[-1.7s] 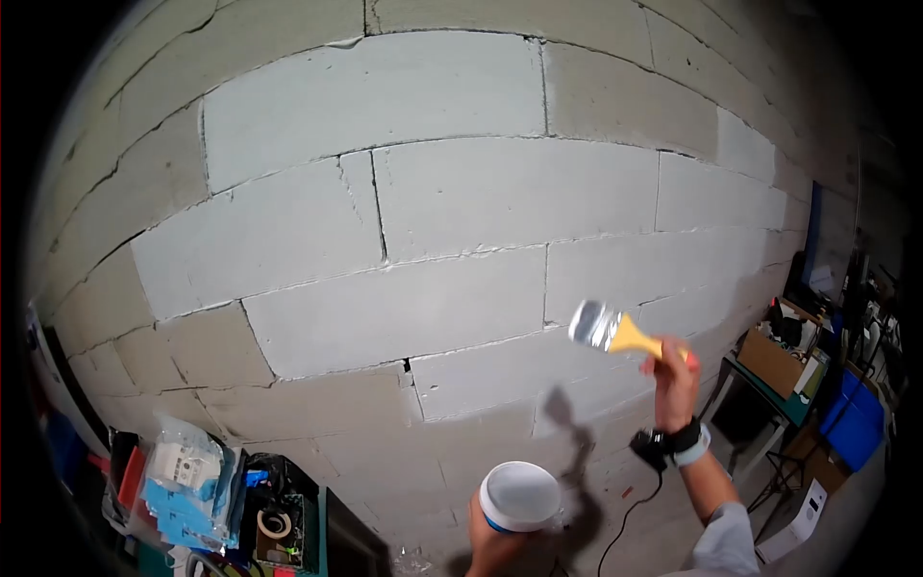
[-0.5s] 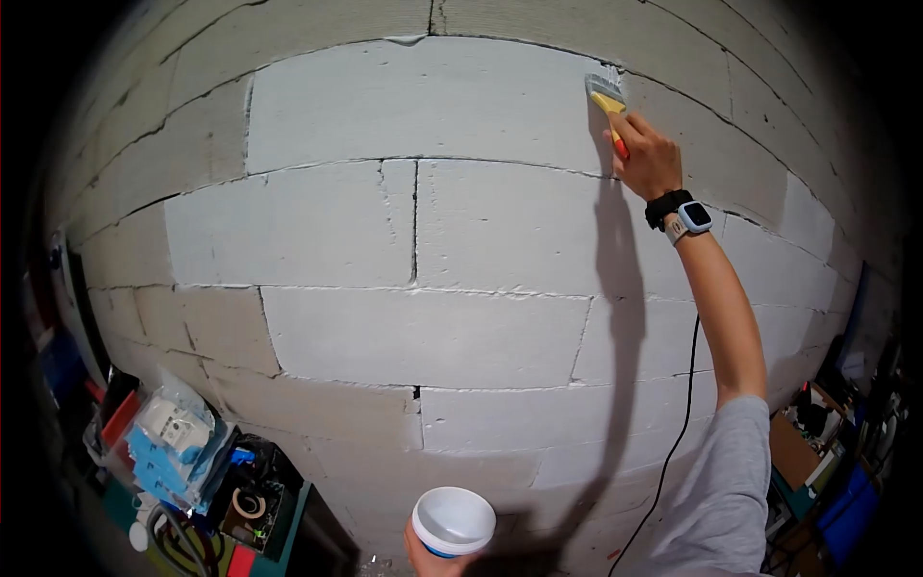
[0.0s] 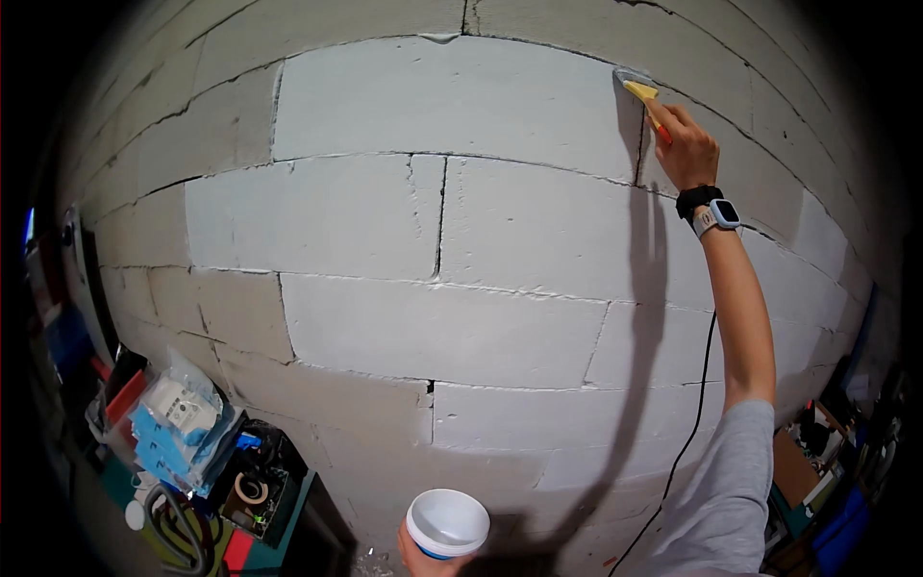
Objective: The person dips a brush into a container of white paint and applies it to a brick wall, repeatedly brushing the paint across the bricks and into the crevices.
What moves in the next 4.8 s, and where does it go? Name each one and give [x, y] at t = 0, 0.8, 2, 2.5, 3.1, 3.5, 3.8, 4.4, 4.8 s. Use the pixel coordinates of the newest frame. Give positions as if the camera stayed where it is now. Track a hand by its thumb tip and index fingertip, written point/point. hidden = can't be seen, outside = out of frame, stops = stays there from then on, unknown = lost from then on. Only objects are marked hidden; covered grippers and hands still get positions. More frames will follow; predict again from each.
yellow-handled paintbrush: [643, 95] [644, 98] [636, 146] [634, 205] [659, 196] [661, 157] [667, 150] [666, 112] [638, 194]
white paint tub with blue label: [447, 525] [440, 527] [455, 531] [478, 530] [484, 532] [473, 533] stops
left hand: [470, 548]/[424, 513] [465, 550]/[412, 518] [484, 552]/[428, 519] [498, 551]/[449, 516] [512, 553]/[458, 516] [497, 555]/[445, 519] [500, 554]/[446, 518] [504, 548]/[450, 513] [489, 539]/[456, 515]
right hand: [652, 115]/[651, 99] [647, 118]/[647, 98] [638, 172]/[634, 152] [642, 235]/[638, 217] [676, 194]/[672, 185] [676, 147]/[675, 142] [683, 141]/[682, 138] [677, 128]/[679, 115] [652, 212]/[648, 197]

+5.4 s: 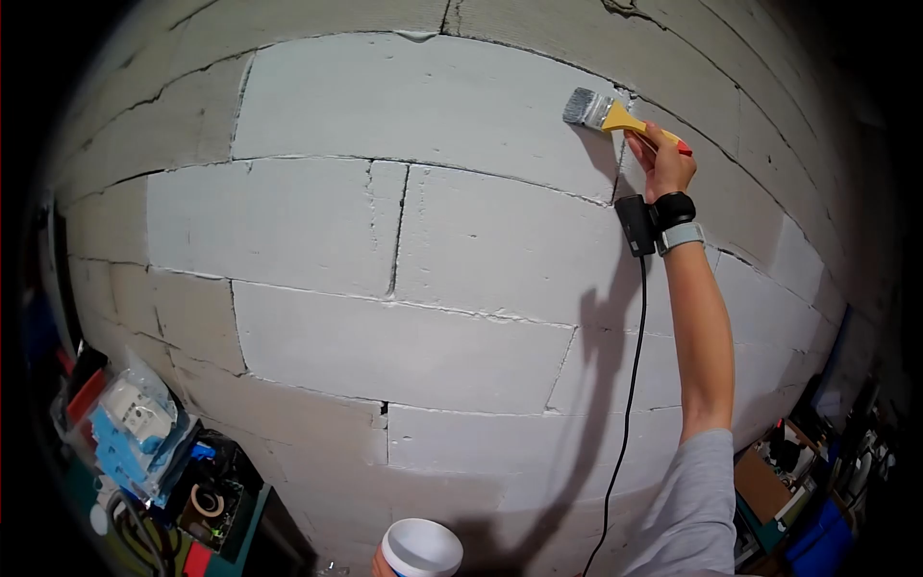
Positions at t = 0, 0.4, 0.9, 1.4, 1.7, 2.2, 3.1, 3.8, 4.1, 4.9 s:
yellow-handled paintbrush: [622, 120] [673, 103] [527, 73] [636, 93] [537, 81] [668, 95] [616, 159] [522, 148] [595, 113] [541, 68]
white paint tub with blue label: [421, 550] [405, 550] [388, 551] [389, 552] [391, 553] [402, 555] [413, 558] [417, 556] [411, 552] [398, 543]
right hand: [648, 119]/[643, 120] [682, 109]/[686, 105] [544, 70]/[544, 65] [639, 95]/[641, 87] [535, 86]/[540, 80] [672, 94]/[678, 90] [617, 183]/[617, 173] [538, 153]/[537, 143] [614, 100]/[613, 98] [564, 58]/[569, 61]

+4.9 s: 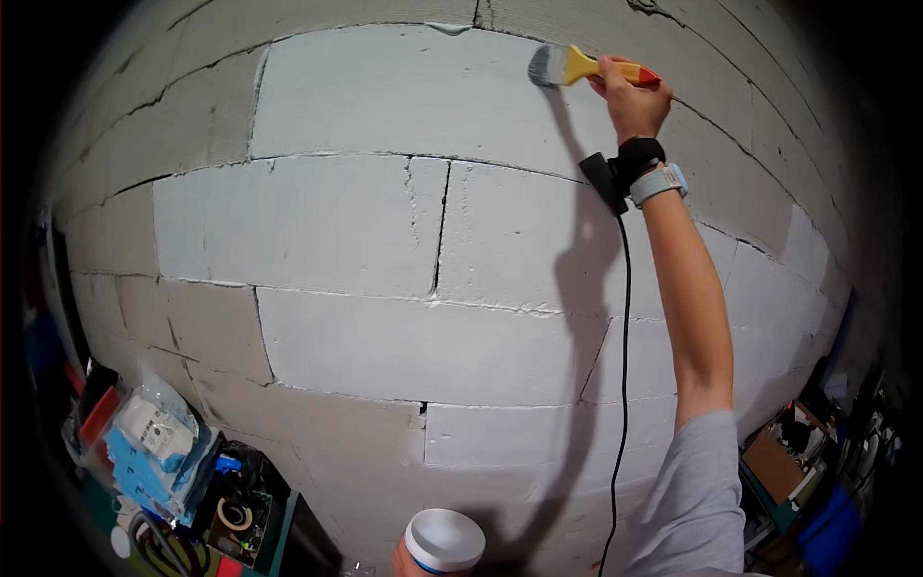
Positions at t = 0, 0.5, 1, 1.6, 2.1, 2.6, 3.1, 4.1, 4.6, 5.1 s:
yellow-handled paintbrush: [583, 66] [623, 90] [636, 86] [645, 224] [655, 193] [668, 120] [477, 171] [613, 129] [561, 69] [562, 85]
white paint tub with blue label: [444, 542] [430, 543] [454, 549] [465, 556] [492, 549] [503, 544] [425, 558] [402, 548] [415, 545] [393, 544]
left hand: [469, 563]/[431, 534] [457, 560]/[411, 529] [468, 565]/[444, 543] [501, 568]/[437, 542] [523, 566]/[467, 534] [536, 560]/[475, 527] [448, 573]/[402, 545] [422, 567]/[380, 532] [432, 566]/[396, 533] [423, 568]/[385, 537]
right hand: [606, 58]/[609, 61] [626, 88]/[624, 83] [652, 75]/[657, 83] [657, 237]/[656, 230] [656, 212]/[657, 206] [672, 128]/[673, 124] [503, 173]/[502, 168] [604, 132]/[607, 128] [585, 54]/[595, 57] [566, 71]/[568, 69]

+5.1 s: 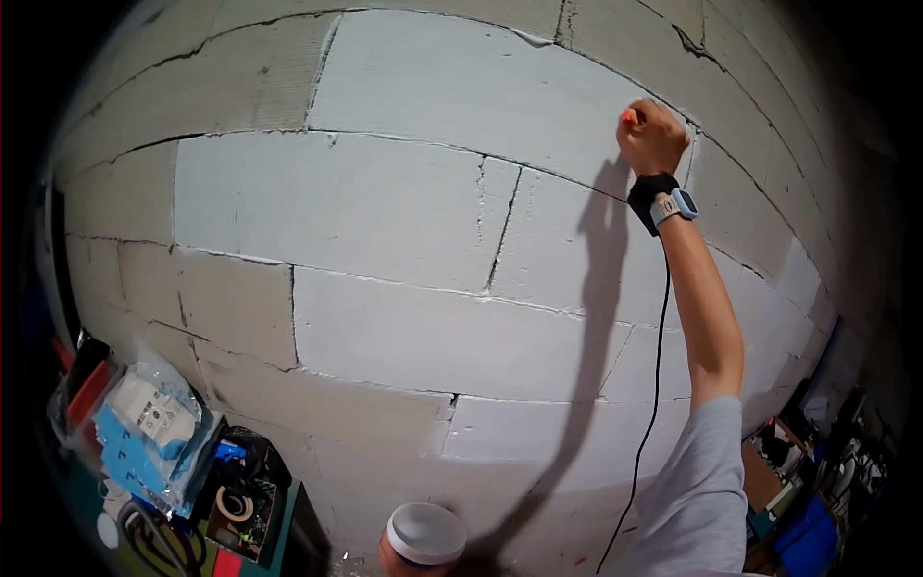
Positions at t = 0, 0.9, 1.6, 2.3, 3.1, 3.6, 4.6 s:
yellow-handled paintbrush: [630, 117] [658, 175] [674, 556] outside hidden hidden [400, 370]
white paint tub with blue label: [425, 535] [390, 568] outside outside outside hidden [294, 498]
left hand: [457, 557]/[417, 528] outside/[361, 564] outside outside unknown
right hand: [636, 105]/[637, 104] [659, 198]/[654, 184] [684, 564]/[685, 561] unknown

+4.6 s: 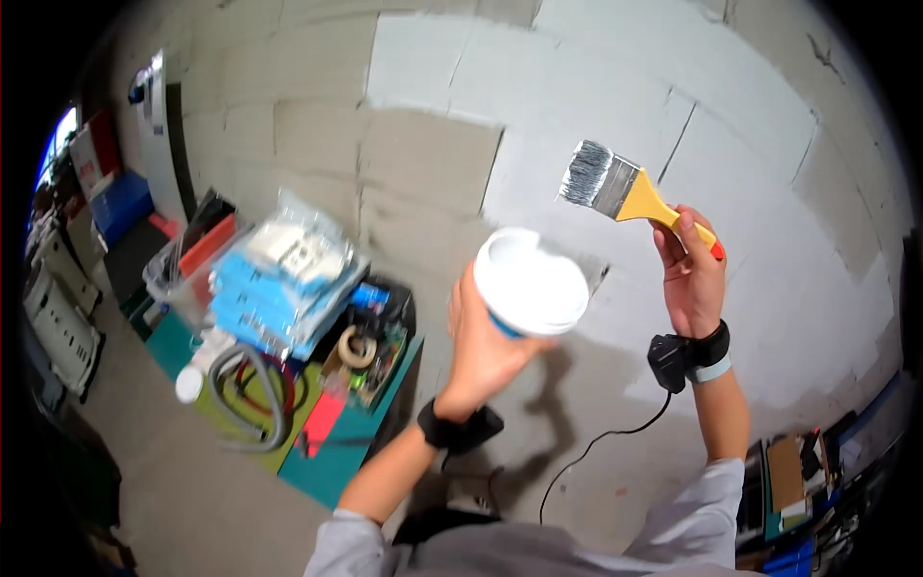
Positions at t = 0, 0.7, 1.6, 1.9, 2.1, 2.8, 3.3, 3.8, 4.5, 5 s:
yellow-handled paintbrush: [642, 199] [674, 6] outside outside outside [689, 8] outside [672, 13] outside [701, 44]
white paint tub with blue label: [529, 286] [523, 284] [477, 308] [487, 310] [494, 309] [488, 303] [477, 314] [521, 326] [499, 347] [542, 343]
left hand: [549, 332]/[491, 252] [544, 323]/[487, 253] [507, 342]/[448, 275] [510, 346]/[457, 278] [514, 350]/[461, 279] [509, 343]/[456, 272] [502, 353]/[448, 284] [537, 367]/[492, 293] [522, 389]/[467, 314] [551, 387]/[513, 311]
right hand: [688, 209]/[675, 199] [676, 15]/[676, 8] outside outside [624, 8]/outside [701, 2]/[708, 15] outside [690, 9]/[690, 12] [559, 3]/outside [723, 38]/[724, 41]

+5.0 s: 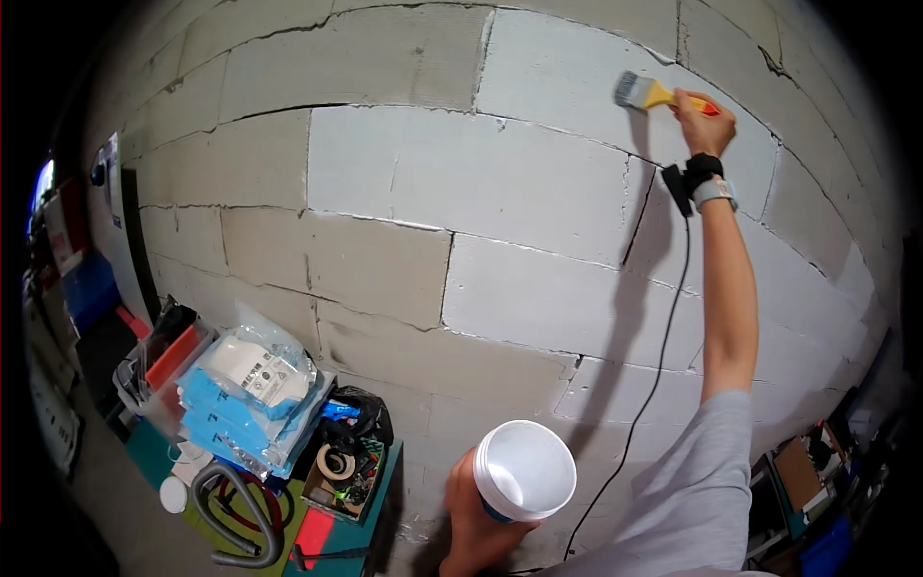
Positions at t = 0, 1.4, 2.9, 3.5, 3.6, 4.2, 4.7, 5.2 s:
yellow-handled paintbrush: [658, 95] [643, 41] [527, 148] [542, 189] [552, 202] [674, 270] [719, 311] [732, 322]
white paint tub with blue label: [524, 472] [462, 463] [496, 515] [506, 493] [518, 484] [568, 445] [617, 432] [653, 471]
left hand: [540, 509]/[488, 448] [491, 497]/[428, 436] [521, 550]/[457, 493] [529, 528]/[469, 466] [541, 521]/[487, 458] [584, 480]/[548, 422] [631, 464]/[602, 412] [667, 502]/[637, 450]
right hand: [681, 84]/[681, 87] [632, 34]/[634, 34] [540, 153]/[542, 156] [562, 224]/[554, 214] [572, 238]/[563, 230] [682, 291]/[680, 284] [734, 324]/[732, 316] [725, 336]/[728, 329]

